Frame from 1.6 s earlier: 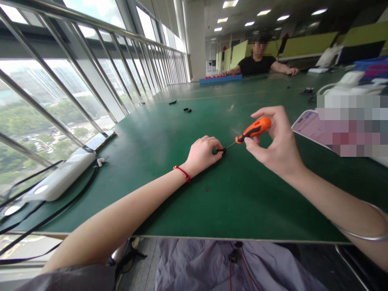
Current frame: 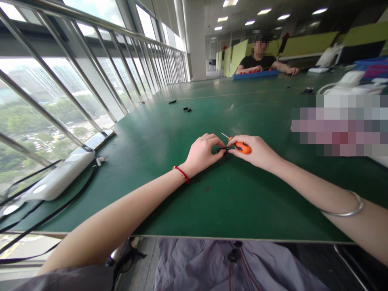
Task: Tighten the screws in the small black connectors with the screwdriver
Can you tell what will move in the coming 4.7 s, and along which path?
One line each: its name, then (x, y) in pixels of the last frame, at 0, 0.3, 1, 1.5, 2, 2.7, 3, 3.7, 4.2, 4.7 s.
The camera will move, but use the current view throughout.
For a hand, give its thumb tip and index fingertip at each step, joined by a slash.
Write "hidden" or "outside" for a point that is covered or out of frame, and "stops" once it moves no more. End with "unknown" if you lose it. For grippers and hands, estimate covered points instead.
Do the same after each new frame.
small black connector: (221, 149) (220, 150) (200, 140) (109, 133) (116, 151) (115, 151) (116, 151) (116, 147) (215, 144) (218, 147)
left hand: (224, 151)/(224, 150) (226, 154)/(224, 152) (199, 144)/(200, 144) (111, 139)/(108, 138) (113, 147)/(109, 146) (118, 150)/(112, 151) (118, 152)/(113, 150) (119, 148)/(115, 148) (213, 147)/(216, 144) (220, 150)/(222, 149)

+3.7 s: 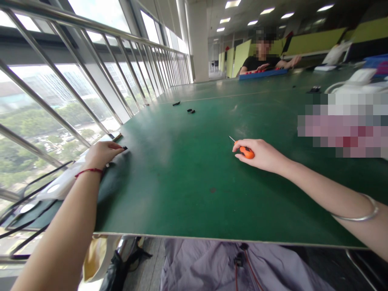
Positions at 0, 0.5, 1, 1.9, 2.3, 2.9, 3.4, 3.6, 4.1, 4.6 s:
orange and black screwdriver: (243, 150) (244, 147) (245, 146) (251, 138) (260, 132) (264, 131) (260, 133) stops
small black connector: (123, 149) (220, 145) (223, 148) stops
left hand: (126, 150)/(122, 149) (218, 148)/(221, 145) (225, 150)/(227, 150) (225, 152)/(227, 150) stops
right hand: (238, 157)/(235, 154) (232, 154)/(234, 152) (232, 150)/(233, 150) (245, 143)/(244, 141) (250, 135)/(256, 136) (253, 133)/(258, 134) (250, 136)/(256, 137) stops

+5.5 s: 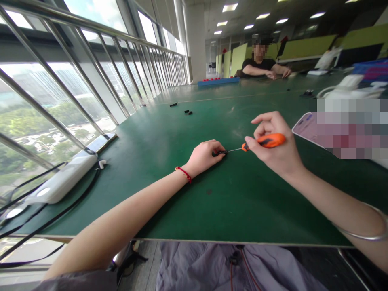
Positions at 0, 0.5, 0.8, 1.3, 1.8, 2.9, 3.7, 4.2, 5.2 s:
orange and black screwdriver: (259, 143) (259, 144) (258, 142) (257, 145) (257, 145) (256, 146) (257, 145) (257, 144) (252, 136)
right hand: (245, 141)/(252, 129) (243, 142)/(247, 138) (243, 143)/(249, 126) (242, 142)/(246, 133) (242, 143)/(246, 138) (241, 143)/(246, 132) (244, 141)/(249, 129) (242, 142)/(245, 139) (245, 143)/(247, 126)

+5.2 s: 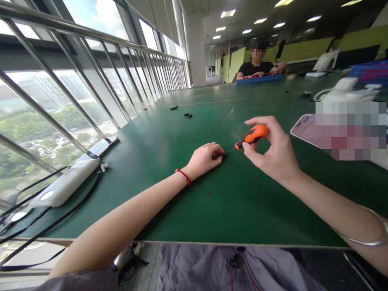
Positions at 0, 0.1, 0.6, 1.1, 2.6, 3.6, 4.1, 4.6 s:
orange and black screwdriver: (250, 138) (255, 149) (255, 148) (254, 148) (250, 139) (255, 147) (256, 146) (251, 138)
right hand: (243, 145)/(245, 129) (242, 145)/(246, 128) (239, 146)/(242, 139) (241, 146)/(242, 142) (244, 145)/(246, 128) (240, 145)/(244, 134) (243, 143)/(244, 138) (244, 142)/(250, 123)

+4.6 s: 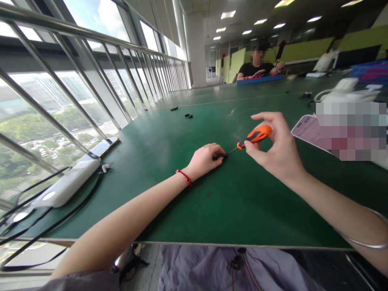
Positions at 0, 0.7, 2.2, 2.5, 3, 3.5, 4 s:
orange and black screwdriver: (252, 138) (251, 140) (256, 146) (253, 147) (244, 149) (238, 155) (241, 149)
left hand: (220, 159)/(224, 157) (221, 159)/(224, 157) (220, 159)/(224, 157) (219, 157)/(223, 155) (218, 155)/(222, 153) (220, 153)/(220, 153) (221, 150)/(220, 150)
right hand: (244, 143)/(250, 123) (243, 145)/(246, 129) (241, 145)/(245, 131) (239, 146)/(241, 138) (236, 152)/(235, 152) (234, 161)/(230, 157) (233, 155)/(231, 152)

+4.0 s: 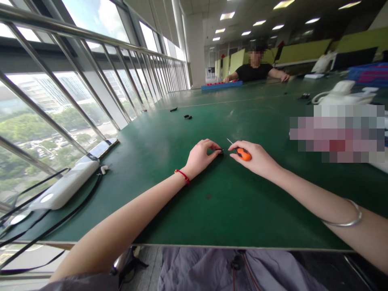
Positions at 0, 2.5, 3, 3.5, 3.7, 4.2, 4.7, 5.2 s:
orange and black screwdriver: (240, 151) hidden hidden (284, 83) (225, 157) stops
small black connector: (218, 152) (217, 156) (217, 155) (145, 151) (121, 150) stops
left hand: (220, 151)/(219, 151) (218, 160)/(219, 160) (219, 160)/(219, 160) (143, 141)/(140, 142) (126, 151)/(123, 152) (121, 150)/(118, 152) (122, 150)/(118, 149) (122, 150)/(118, 148)

